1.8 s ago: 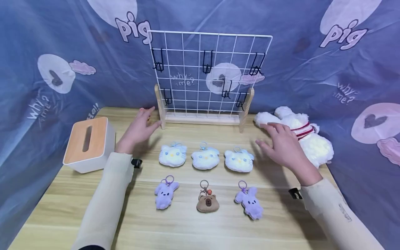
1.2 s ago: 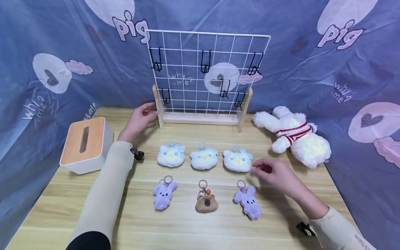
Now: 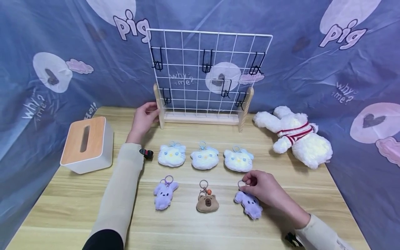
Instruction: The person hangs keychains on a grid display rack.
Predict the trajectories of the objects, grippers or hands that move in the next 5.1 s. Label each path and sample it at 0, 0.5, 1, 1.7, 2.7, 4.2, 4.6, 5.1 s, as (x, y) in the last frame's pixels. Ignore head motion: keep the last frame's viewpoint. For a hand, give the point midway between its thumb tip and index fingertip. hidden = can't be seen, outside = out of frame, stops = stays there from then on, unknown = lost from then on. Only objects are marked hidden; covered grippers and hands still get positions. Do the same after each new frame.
purple plush puppy keychain: (250, 205) (250, 204) (250, 205) (249, 206) (243, 194) (252, 152) (250, 144) (246, 134)
right hand: (246, 188) (246, 188) (247, 187) (247, 185) (252, 180) (264, 143) (262, 132) (258, 123)

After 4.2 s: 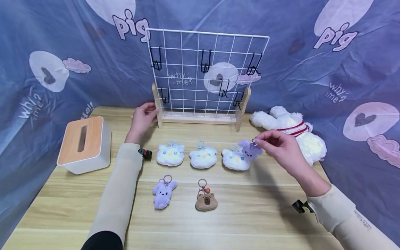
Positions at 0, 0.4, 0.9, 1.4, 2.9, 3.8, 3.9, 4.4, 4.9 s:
purple plush puppy keychain: (250, 150) (248, 143) (244, 133) (239, 125) (235, 120) stops
right hand: (261, 141) (259, 131) (255, 122) (251, 115) (247, 107) (246, 105) (245, 105) (246, 106) (250, 111)

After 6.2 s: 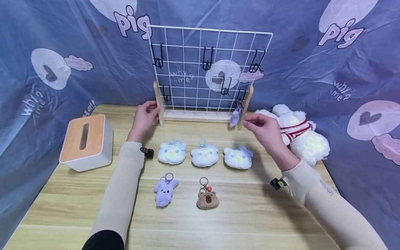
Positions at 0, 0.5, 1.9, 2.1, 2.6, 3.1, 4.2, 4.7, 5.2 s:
right hand: (249, 121) (238, 137) (212, 175) (211, 177) (207, 180) (207, 183) stops

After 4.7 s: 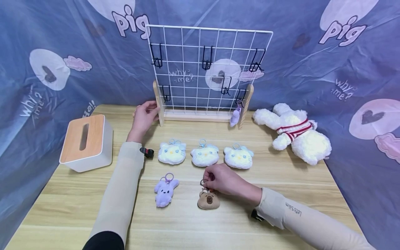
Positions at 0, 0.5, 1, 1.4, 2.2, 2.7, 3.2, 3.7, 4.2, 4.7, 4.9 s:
brown capybara plush keychain: (208, 199) (208, 199) (208, 198) (208, 196) (207, 184) (205, 178) (209, 172) (216, 158) (219, 151) (222, 142) (224, 140)
right hand: (209, 186) (208, 185) (208, 182) (209, 181) (213, 173) (214, 169) (216, 162) (223, 149) (227, 140) (232, 130) (233, 127)

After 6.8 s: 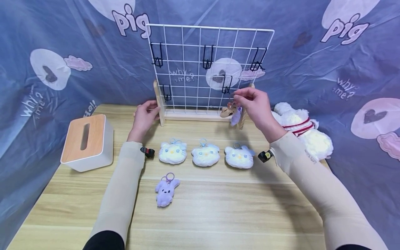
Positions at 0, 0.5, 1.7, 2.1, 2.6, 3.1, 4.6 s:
brown capybara plush keychain: (228, 110) (227, 107) (224, 104) stops
right hand: (239, 94) (237, 92) (235, 89) (234, 89) (235, 90) (235, 91) (229, 109)

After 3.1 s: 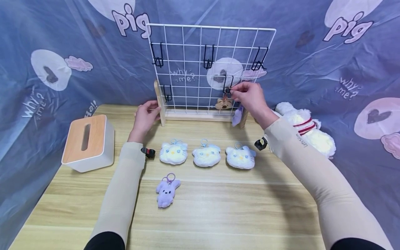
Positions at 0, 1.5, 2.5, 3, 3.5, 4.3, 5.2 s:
right hand: (236, 91) (230, 109) (198, 145) (186, 159) (178, 168) (173, 180) (173, 181)

